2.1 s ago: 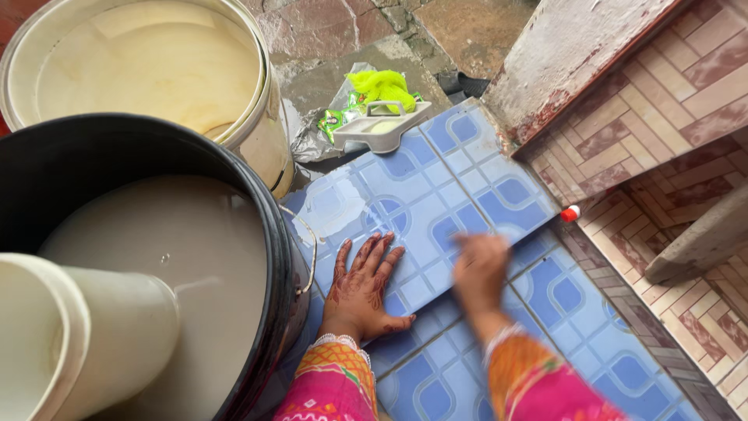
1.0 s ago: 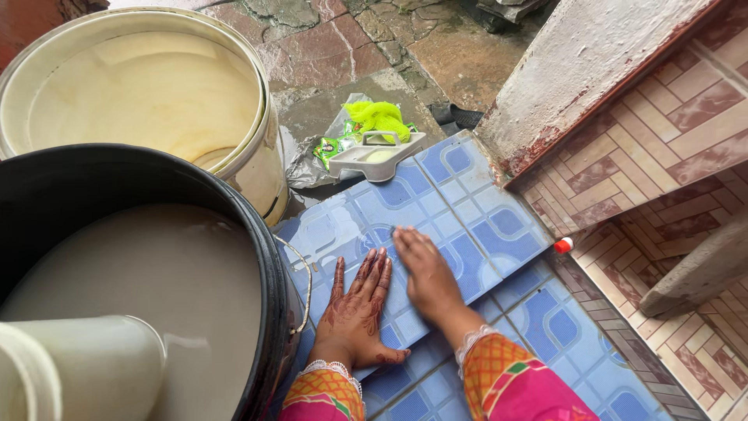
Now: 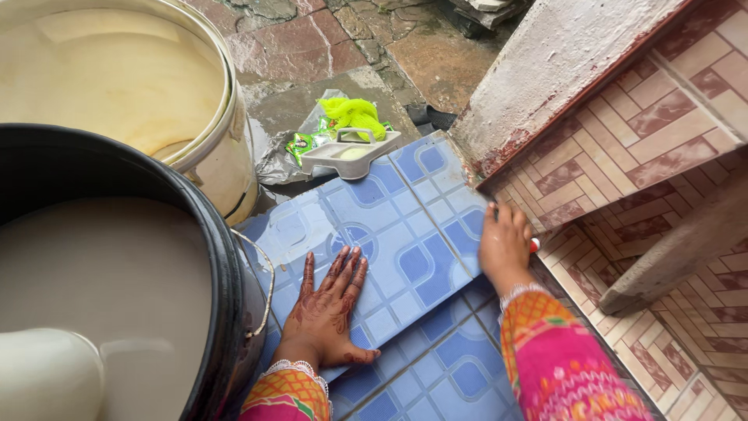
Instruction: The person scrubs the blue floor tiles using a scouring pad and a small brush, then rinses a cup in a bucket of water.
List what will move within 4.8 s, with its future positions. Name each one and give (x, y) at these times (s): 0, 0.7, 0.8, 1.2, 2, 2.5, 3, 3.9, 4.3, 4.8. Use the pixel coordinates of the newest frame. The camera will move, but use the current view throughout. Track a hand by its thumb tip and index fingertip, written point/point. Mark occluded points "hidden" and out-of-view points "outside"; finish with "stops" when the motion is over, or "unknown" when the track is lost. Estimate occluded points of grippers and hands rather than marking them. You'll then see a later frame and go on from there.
small steel scouring pad: (494, 210) (506, 235) (508, 235) (386, 313) (447, 340) (458, 399) outside (454, 396) outside outside
red and white toothpaste tube: (535, 244) (552, 247) (504, 272) stops
left hand: (374, 363)/(361, 257) (379, 363)/(365, 259) (378, 362)/(365, 260) (375, 359)/(361, 259) (375, 361)/(362, 262) (373, 360)/(361, 260) (360, 360)/(352, 258) (361, 370)/(347, 269) stops
right hand: (491, 228)/(490, 202) (508, 263)/(499, 235) (508, 260)/(499, 238) (395, 350)/(379, 313) (460, 381)/(442, 338) outside/(463, 401) outside/(510, 415) (459, 418)/(449, 387) outside outside

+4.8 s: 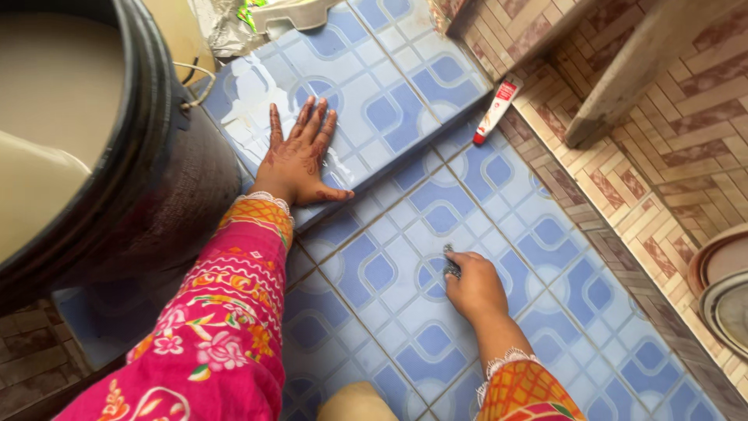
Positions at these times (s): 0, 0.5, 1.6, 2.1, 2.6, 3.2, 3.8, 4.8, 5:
small steel scouring pad: (451, 263) (429, 263) (529, 319) (453, 390) outside outside outside (458, 326) (321, 386)
left hand: (350, 202)/(331, 110) (349, 204)/(336, 111) (325, 187)/(338, 132) (327, 364)/(395, 342) (309, 366)/(369, 339) outside/(354, 362) (311, 415)/(346, 361) (307, 417)/(341, 361) (310, 417)/(339, 350)
right hand: (449, 276)/(450, 255) (439, 282)/(429, 266) (527, 342)/(530, 314) (456, 396)/(456, 401) outside outside outside (462, 338)/(455, 322) (329, 401)/(321, 385)

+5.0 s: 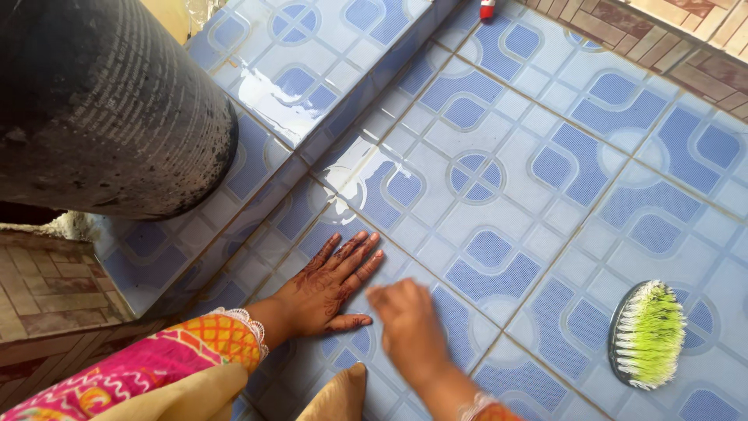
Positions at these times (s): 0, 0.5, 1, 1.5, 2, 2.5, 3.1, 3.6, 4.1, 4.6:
small steel scouring pad: (375, 295) (533, 211) (576, 220) outside (651, 319) (678, 300) (675, 286) (616, 173) (651, 182) (654, 171)
green and white bristled scrub brush: (647, 334) (647, 334) (647, 334) outside outside outside outside hidden hidden hidden
left hand: (371, 325)/(381, 254) (371, 313)/(380, 247) (369, 316)/(395, 260) (394, 255)/(464, 226) (628, 261)/(615, 213) (630, 268)/(614, 220) (622, 275)/(607, 219) (631, 271)/(612, 214) (643, 263)/(582, 205) (655, 267)/(591, 202)
right hand: (388, 309)/(374, 292) (542, 229)/(525, 212) (589, 233)/(570, 220) outside (641, 347)/(640, 303) (682, 316)/(676, 312) (686, 300)/(675, 290) (620, 190)/(613, 181) (665, 189)/(650, 183) (659, 185)/(643, 175)

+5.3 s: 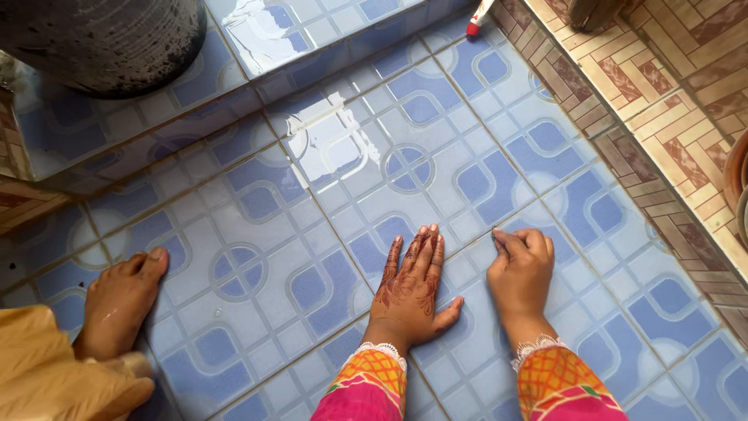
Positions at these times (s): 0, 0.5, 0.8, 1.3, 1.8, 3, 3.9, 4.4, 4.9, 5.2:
small steel scouring pad: (498, 234) (471, 235) (487, 227) (508, 213) (487, 228) (524, 200) (690, 321) (704, 361) (683, 271) (692, 321)
left hand: (459, 302)/(438, 235) (456, 295)/(437, 234) (455, 296)/(436, 236) (457, 292)/(436, 232) (456, 293)/(436, 233) (451, 292)/(433, 233) (445, 300)/(429, 246) (452, 304)/(440, 246) (448, 307)/(435, 250) (444, 308)/(433, 255)
right hand: (492, 248)/(485, 234) (488, 253)/(476, 235) (501, 239)/(491, 226) (504, 232)/(495, 216) (497, 239)/(488, 225) (518, 226)/(516, 192) (664, 336)/(679, 306) (696, 374)/(700, 354) (681, 289)/(679, 274) (699, 347)/(692, 334)

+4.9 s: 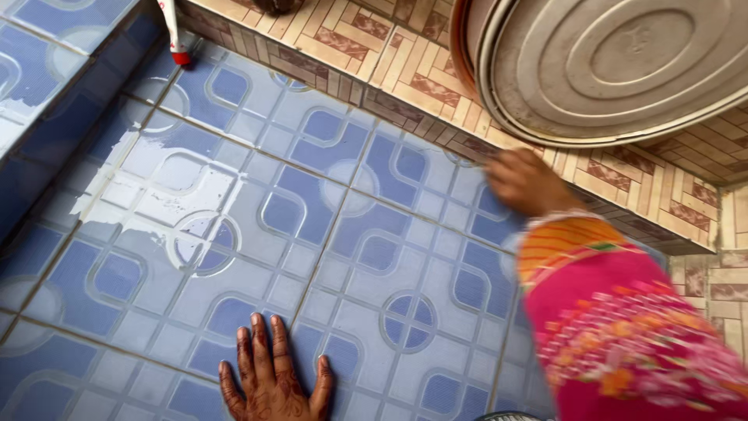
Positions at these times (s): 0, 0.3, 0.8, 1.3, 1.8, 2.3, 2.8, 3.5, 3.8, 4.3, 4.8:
small steel scouring pad: (492, 167) (534, 196) (517, 182) (526, 185) (571, 200) (434, 212) (362, 231) (326, 235) (111, 354) (224, 177) (210, 181)
left hand: (321, 358)/(269, 320) (324, 358)/(275, 322) (321, 355)/(272, 320) (317, 354)/(267, 319) (312, 357)/(257, 321) (299, 359)/(245, 321) (282, 370)/(227, 330) (176, 177)/(205, 158) (155, 225)/(183, 192) (121, 234)/(144, 193) (43, 206)/(43, 149)
right hand: (501, 182)/(491, 172) (551, 213)/(541, 206) (539, 200)/(534, 196) (545, 202)/(536, 198) (595, 226)/(586, 223) (443, 223)/(437, 214) (361, 241)/(359, 235) (323, 250)/(311, 244) (132, 359)/(127, 346) (229, 206)/(217, 177) (230, 216)/(207, 181)

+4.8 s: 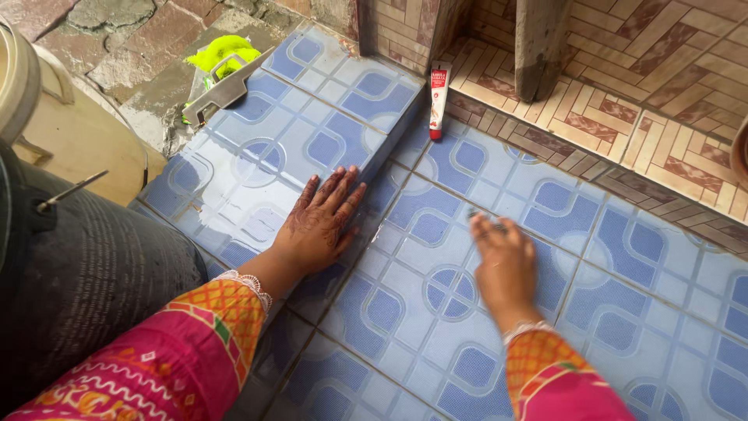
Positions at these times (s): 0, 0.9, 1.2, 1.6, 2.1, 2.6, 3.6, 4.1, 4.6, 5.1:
small steel scouring pad: (477, 218) (380, 264) (384, 239) (605, 241) (333, 339) (664, 322) (569, 347) outside outside outside
left hand: (356, 230)/(363, 186) (339, 208)/(340, 163) (340, 213)/(340, 167) (338, 209)/(340, 165) (344, 216)/(346, 172) (355, 232)/(377, 197) (371, 262)/(400, 231) (603, 371)/(638, 330) (610, 291)/(616, 238) (614, 292)/(618, 240)
right hand: (493, 251)/(475, 218) (397, 291)/(376, 273) (401, 265)/(378, 243) (600, 286)/(594, 244) (344, 366)/(325, 340) (658, 365)/(658, 321) (582, 399)/(566, 354) outside outside outside

